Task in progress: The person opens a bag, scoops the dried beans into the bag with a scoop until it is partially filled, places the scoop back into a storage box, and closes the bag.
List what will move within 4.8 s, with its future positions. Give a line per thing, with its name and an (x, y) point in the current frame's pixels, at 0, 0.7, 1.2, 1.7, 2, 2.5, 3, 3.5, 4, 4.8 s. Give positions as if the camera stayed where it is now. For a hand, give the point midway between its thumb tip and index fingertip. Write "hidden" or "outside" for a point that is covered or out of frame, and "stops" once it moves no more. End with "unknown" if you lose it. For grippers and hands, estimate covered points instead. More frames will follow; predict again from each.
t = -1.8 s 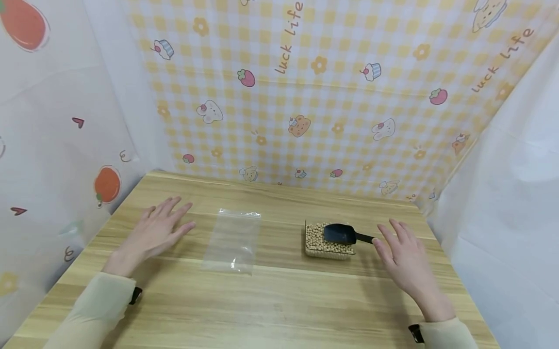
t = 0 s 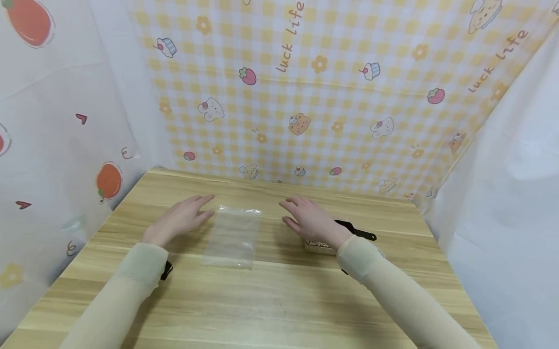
clear plastic zip bag: (232, 238) (232, 238) (233, 237) (233, 237) (234, 237) (230, 240) (229, 243) (226, 232) (231, 219) (257, 216)
left hand: (208, 205) (219, 205) (222, 207) (223, 210) (223, 213) (221, 215) (221, 216) (226, 198) (232, 181) (249, 198)
right hand: (277, 212) (249, 198) (250, 202) (255, 212) (255, 215) (255, 219) (253, 221) (252, 217) (254, 208) (269, 211)

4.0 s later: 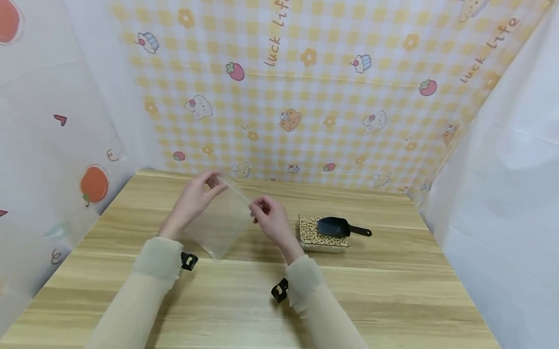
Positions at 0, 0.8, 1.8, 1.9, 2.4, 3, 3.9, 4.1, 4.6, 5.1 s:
clear plastic zip bag: (222, 220) (247, 216) (262, 211) (264, 212) (273, 216) (273, 209) (276, 230) (277, 227) (278, 221) (277, 217)
left hand: (222, 181) (239, 197) (258, 208) (260, 208) (272, 216) (278, 227) (278, 231) (278, 225) (279, 215) (270, 212)
right hand: (246, 208) (260, 210) (264, 222) (265, 220) (274, 214) (273, 216) (277, 221) (278, 220) (278, 214) (278, 212)

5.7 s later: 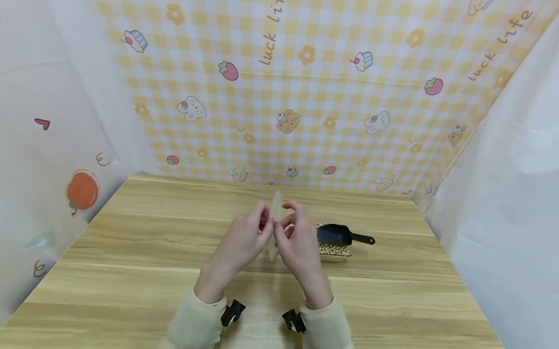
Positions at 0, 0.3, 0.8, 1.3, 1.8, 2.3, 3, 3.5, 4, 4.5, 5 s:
clear plastic zip bag: (274, 223) (276, 227) (274, 227) (273, 231) (272, 229) (269, 245) (266, 214) (270, 227) (268, 224) (264, 224) (265, 220)
left hand: (268, 224) (270, 226) (265, 227) (258, 235) (251, 230) (257, 241) (260, 214) (255, 225) (251, 225) (248, 221) (248, 218)
right hand: (274, 216) (274, 221) (273, 224) (276, 229) (283, 229) (273, 236) (273, 219) (276, 226) (277, 225) (272, 222) (287, 220)

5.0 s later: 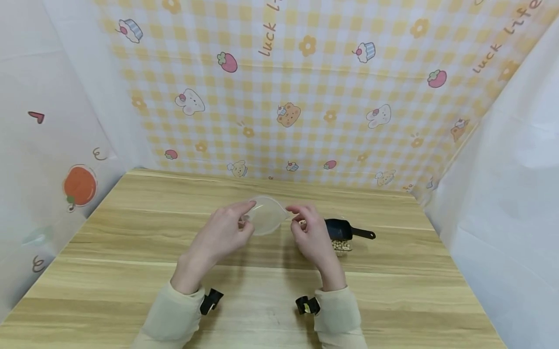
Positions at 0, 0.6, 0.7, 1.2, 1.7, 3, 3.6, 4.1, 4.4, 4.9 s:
black plastic scoop: (342, 231) (342, 231) (342, 231) (341, 230) (341, 230) (356, 227) (359, 226) (352, 227) (343, 228) (335, 230)
right hand: (287, 216) (341, 217) (350, 217) (363, 228) (357, 237) (374, 229) (373, 226) (359, 227) (349, 230) (340, 232)

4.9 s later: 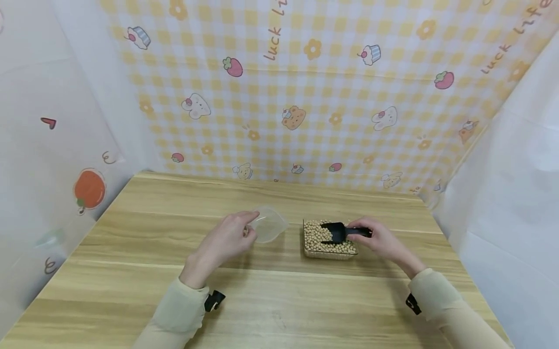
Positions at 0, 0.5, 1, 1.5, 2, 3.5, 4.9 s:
black plastic scoop: (340, 233) (341, 235) (346, 226) (327, 218) (294, 220) (291, 217) (329, 206)
right hand: (346, 235) (348, 237) (358, 229) (340, 223) (305, 220) (301, 218) (344, 206)

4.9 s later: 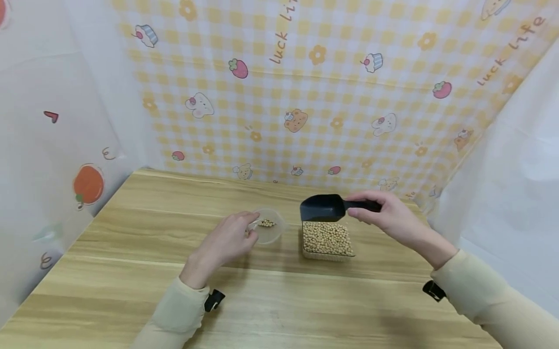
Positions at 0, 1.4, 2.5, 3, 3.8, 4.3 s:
black plastic scoop: (331, 207) (356, 231) (339, 235) (340, 236) (343, 236) (348, 224)
right hand: (345, 208) (361, 232) (345, 237) (346, 238) (353, 240) (360, 228)

